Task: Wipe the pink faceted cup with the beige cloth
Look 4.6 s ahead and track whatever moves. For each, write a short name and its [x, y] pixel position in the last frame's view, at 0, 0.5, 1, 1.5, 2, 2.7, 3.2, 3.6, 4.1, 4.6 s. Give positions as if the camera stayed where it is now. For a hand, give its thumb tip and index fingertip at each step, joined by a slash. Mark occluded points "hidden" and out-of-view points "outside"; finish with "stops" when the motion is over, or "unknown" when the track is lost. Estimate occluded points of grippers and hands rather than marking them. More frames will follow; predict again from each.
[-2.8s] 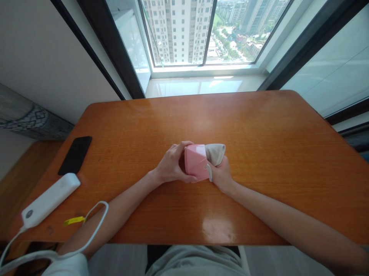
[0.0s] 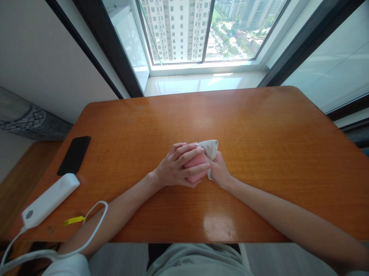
pink faceted cup: [195, 164] [193, 162] [191, 164] [189, 164] [189, 166] stops
beige cloth: [210, 150] [208, 151] [206, 151] [206, 153] stops
left hand: [197, 179]/[205, 168] [201, 175]/[198, 148] [195, 159]/[194, 149] [187, 146]/[191, 151] [184, 143]/[188, 156] [176, 142]/[187, 146] [191, 184]/[194, 173] [191, 174]/[199, 166] [188, 157]/[198, 156] [183, 145]/[193, 152]
right hand: [195, 154]/[195, 156] [191, 158]/[197, 161] [189, 161]/[195, 163] [189, 162]/[195, 164] [188, 164]/[193, 165] [188, 166]/[195, 169] [190, 161]/[197, 167] [190, 161]/[195, 165] [189, 163]/[199, 168] [187, 165]/[196, 168]

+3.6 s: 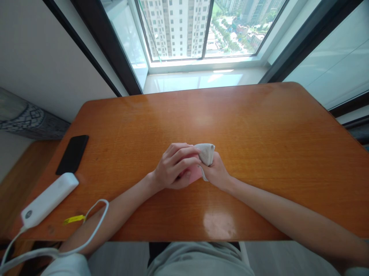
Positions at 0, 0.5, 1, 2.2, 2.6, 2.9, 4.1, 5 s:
left hand: [191, 173]/[200, 165] [188, 155]/[198, 154] [183, 143]/[193, 150] [174, 152]/[191, 151] [192, 180]/[203, 169] [191, 169]/[202, 161] [182, 142]/[191, 154] [194, 178]/[202, 169]

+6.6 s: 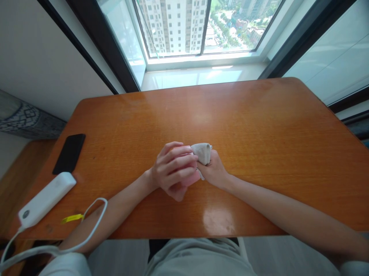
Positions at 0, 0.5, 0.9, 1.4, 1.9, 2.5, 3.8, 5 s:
left hand: [187, 186]/[195, 173] [191, 171]/[197, 159] [186, 150]/[192, 149] [176, 139]/[184, 145] [188, 189]/[193, 179] [189, 171]/[197, 157] [183, 184]/[192, 173] [180, 141]/[189, 151]

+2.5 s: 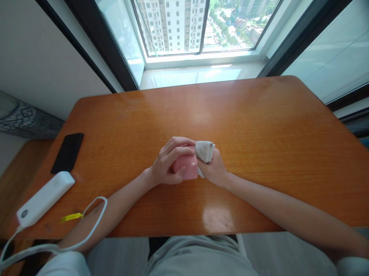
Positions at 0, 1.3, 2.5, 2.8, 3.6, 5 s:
left hand: [188, 169]/[195, 155] [182, 182]/[191, 171] [179, 139]/[188, 150] [173, 153]/[184, 149] [181, 148]/[191, 147] [184, 145]/[191, 146]

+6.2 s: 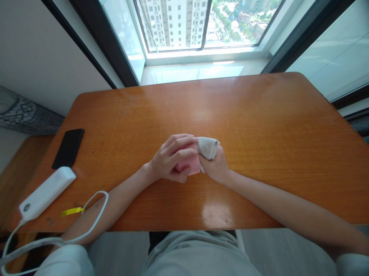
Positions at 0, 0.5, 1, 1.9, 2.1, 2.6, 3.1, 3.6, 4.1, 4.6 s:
left hand: [191, 171]/[197, 156] [181, 136]/[192, 143] [184, 173]/[192, 157] [190, 151]/[192, 141] [184, 139]/[191, 143] [184, 166]/[195, 150] [193, 168]/[197, 151] [183, 137]/[191, 144] [192, 177]/[197, 168] [190, 157]/[194, 147]

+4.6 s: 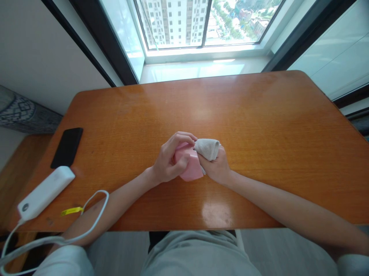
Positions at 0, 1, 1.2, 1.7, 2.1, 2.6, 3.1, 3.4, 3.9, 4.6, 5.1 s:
left hand: [191, 157]/[194, 147] [196, 176]/[199, 169] [197, 173]/[199, 162] [187, 139]/[193, 142] [176, 137]/[186, 137] [195, 171]/[200, 160] [189, 142]/[194, 143] [183, 133]/[190, 141] [192, 176]/[198, 162] [185, 136]/[193, 144] [193, 179]/[199, 164]

